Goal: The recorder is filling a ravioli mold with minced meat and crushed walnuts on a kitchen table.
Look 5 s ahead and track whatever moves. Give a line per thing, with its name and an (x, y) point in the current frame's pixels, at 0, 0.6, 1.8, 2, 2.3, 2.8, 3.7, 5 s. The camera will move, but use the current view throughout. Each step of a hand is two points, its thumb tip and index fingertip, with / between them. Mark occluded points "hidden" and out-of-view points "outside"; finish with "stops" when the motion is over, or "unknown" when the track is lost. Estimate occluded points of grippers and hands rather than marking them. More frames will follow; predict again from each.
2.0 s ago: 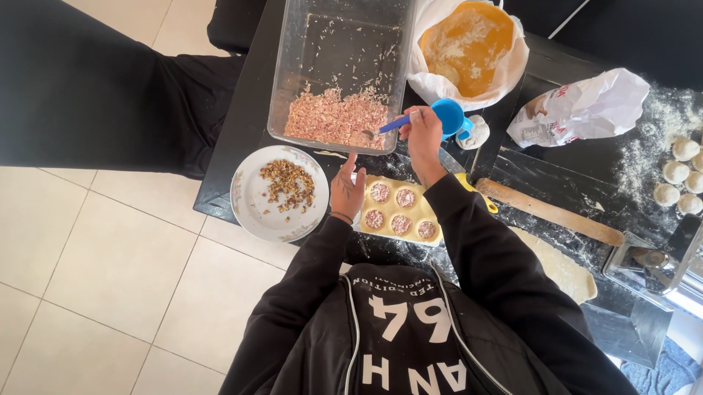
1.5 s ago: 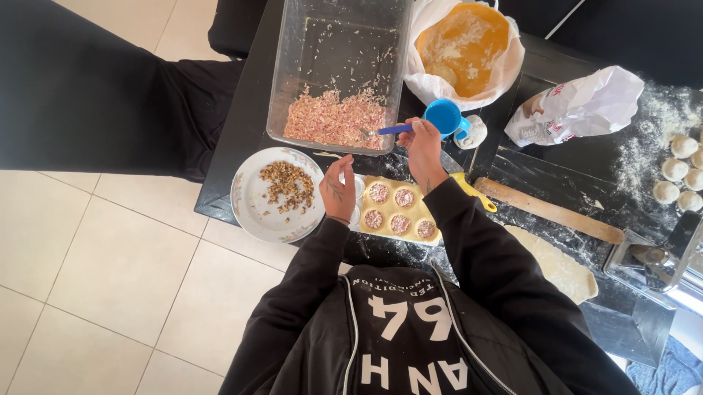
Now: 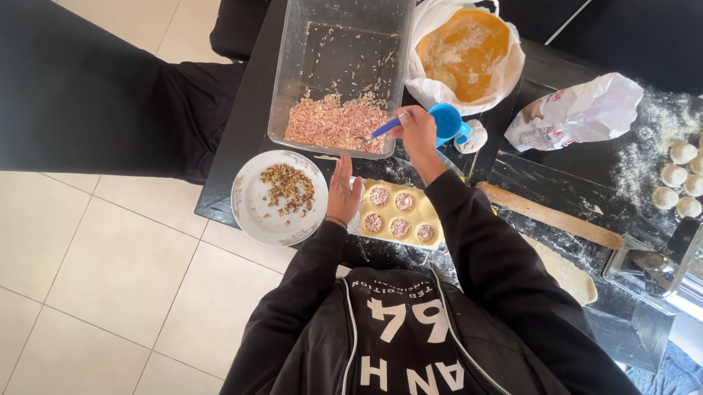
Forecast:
blue-handled metal spoon: (382, 129) (401, 119) (402, 108) (401, 108) (403, 110) (408, 115) (407, 118) (456, 175)
left hand: (360, 178)/(348, 154) (362, 136)/(356, 125) (371, 116)/(358, 97) (368, 114)/(361, 105) (371, 114)/(366, 106) (376, 118)/(370, 108) (369, 119)/(370, 113) (383, 173)/(383, 152)
right hand: (401, 110)/(396, 112) (428, 113)/(419, 110) (428, 105)/(418, 105) (427, 109)/(420, 106) (434, 110)/(424, 105) (438, 115)/(428, 110) (437, 117)/(427, 114) (488, 178)/(477, 174)

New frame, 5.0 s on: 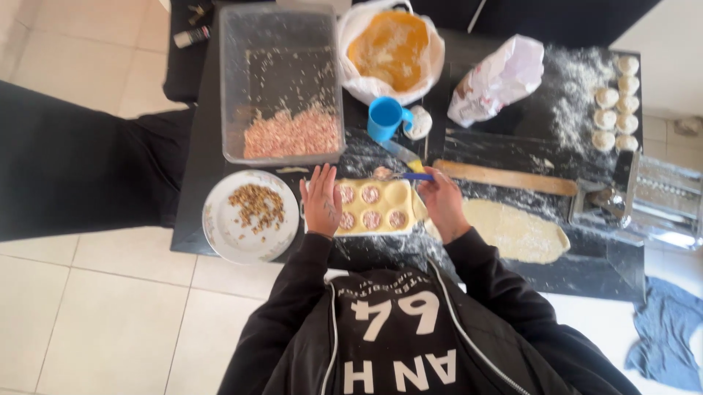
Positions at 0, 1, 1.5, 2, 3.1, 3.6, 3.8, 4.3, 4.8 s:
blue-handled metal spoon: (409, 176) (420, 229) (420, 231) (419, 231) (427, 235) (411, 236) (413, 240) (410, 238) (404, 232)
left hand: (336, 189)/(332, 170) (403, 256)/(411, 226) (400, 254)/(406, 223) (395, 253)/(403, 222) (394, 238)/(397, 221) (381, 231)/(382, 217) (378, 230)/(379, 218) (383, 230)/(383, 226) (371, 229)/(373, 221)
right hand: (438, 172)/(427, 170) (447, 228)/(437, 225) (447, 228)/(438, 226) (447, 229)/(437, 226) (456, 233)/(446, 230) (433, 246)/(426, 240) (423, 259)/(417, 241) (418, 251)/(414, 235) (409, 244)/(403, 228)

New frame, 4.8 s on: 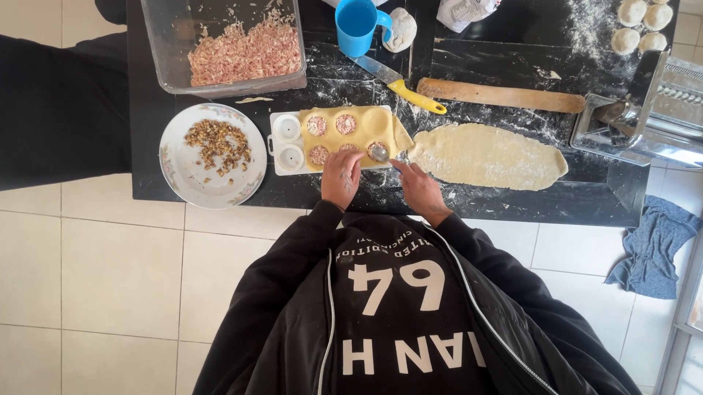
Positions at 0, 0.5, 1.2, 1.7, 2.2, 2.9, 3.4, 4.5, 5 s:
left hand: (358, 162)/(360, 153) (364, 168)/(367, 152) (371, 179)/(371, 149) (371, 179)/(375, 152) (370, 170)/(379, 143) (370, 176)/(375, 153) (369, 174)/(371, 156) (372, 177)/(375, 156) (361, 175)/(358, 143)
right hand: (401, 176)/(393, 159) (406, 176)/(394, 161) (406, 172)/(398, 156) (413, 172)/(403, 154) (411, 177)/(402, 162) (412, 175)/(399, 158) (416, 177)/(400, 162) (412, 178)/(399, 163) (406, 177)/(394, 160)

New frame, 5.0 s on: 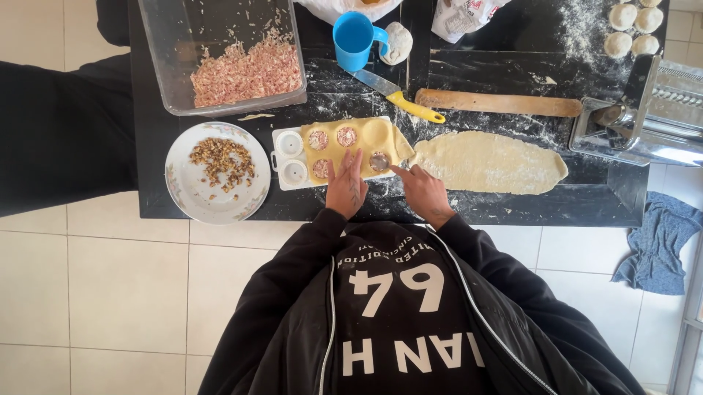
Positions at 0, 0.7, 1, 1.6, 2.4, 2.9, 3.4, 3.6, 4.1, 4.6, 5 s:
blue-handled metal spoon: (398, 171) (412, 159) (394, 119) (303, 97) (308, 92) (322, 83) (425, 148) (423, 161) (416, 161) (429, 163) (431, 168)
left hand: (361, 180)/(356, 149) (363, 181)/(362, 150) (343, 159)/(333, 133) (313, 157)/(284, 135) (313, 157)/(286, 132) (314, 168)/(291, 144) (344, 176)/(333, 146) (371, 179)/(368, 150) (390, 193)/(395, 160) (389, 192)/(394, 160) (391, 186)/(395, 156)
right hand: (405, 181)/(393, 164) (419, 170)/(410, 153) (401, 138)/(401, 121) (304, 84)/(305, 82) (315, 63)/(314, 73) (343, 55)/(336, 65) (453, 134)/(445, 136) (450, 150)/(441, 149) (442, 150)/(433, 149) (452, 154)/(444, 152) (459, 163)/(451, 162)

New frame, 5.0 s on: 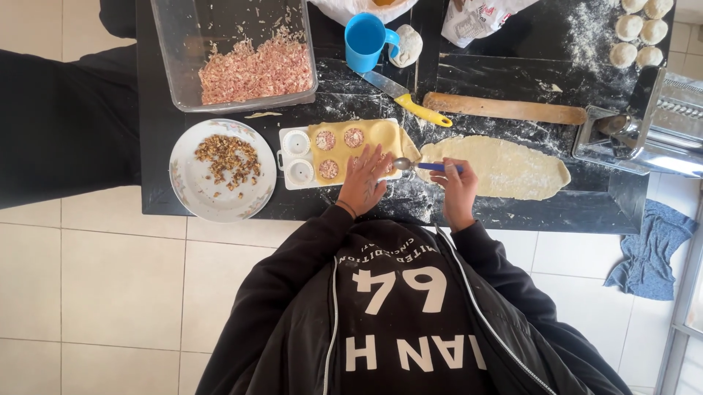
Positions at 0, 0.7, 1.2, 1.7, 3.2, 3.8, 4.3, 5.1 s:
blue-handled metal spoon: (426, 166) (405, 170) (399, 169) (405, 168) (398, 168) (411, 168) (410, 171) (403, 170)
left hand: (385, 183)/(390, 153) (364, 173)/(363, 145) (366, 177)/(372, 160) (367, 177)/(377, 152) (364, 176)/(372, 159) (369, 180)/(374, 154) stops
right hand: (453, 162)/(446, 160) (417, 183)/(413, 172) (411, 175)/(407, 166) (414, 176)/(412, 167) (409, 175)/(406, 167) (421, 177)/(419, 170) (419, 178)/(418, 170) (411, 178)/(411, 168)

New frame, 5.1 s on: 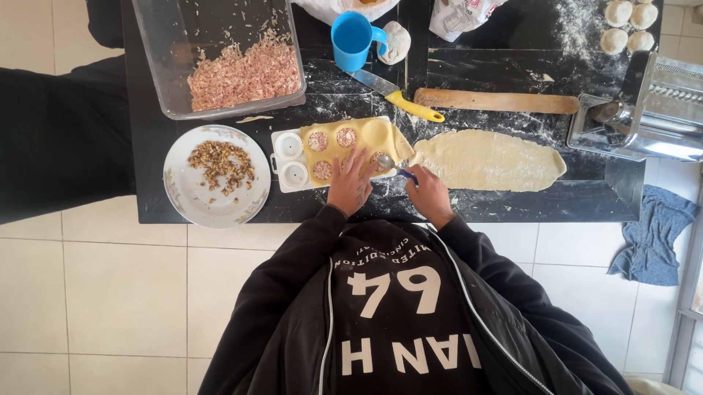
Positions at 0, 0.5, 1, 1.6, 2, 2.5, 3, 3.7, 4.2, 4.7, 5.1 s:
blue-handled metal spoon: (401, 171) (414, 172) (421, 170) (423, 167) (422, 167) (402, 178) (400, 177) (409, 171) (414, 164) (343, 120) (273, 107)
left hand: (368, 183)/(375, 158) (369, 186)/(376, 163) (381, 182)/(388, 154) (384, 188)/(388, 156) (377, 186)/(371, 153) (366, 189)/(363, 158) (368, 186)/(366, 153) (368, 179)/(370, 153) (375, 168)/(371, 149) (292, 165)/(282, 150) (286, 162)/(252, 146)
right hand: (409, 179)/(409, 169) (424, 181)/(422, 172) (429, 181)/(428, 170) (431, 177)/(431, 168) (430, 177)/(430, 167) (410, 186)/(408, 177) (408, 186)/(408, 178) (417, 182)/(415, 173) (420, 178)/(419, 166) (353, 125)/(345, 112) (283, 102)/(273, 101)

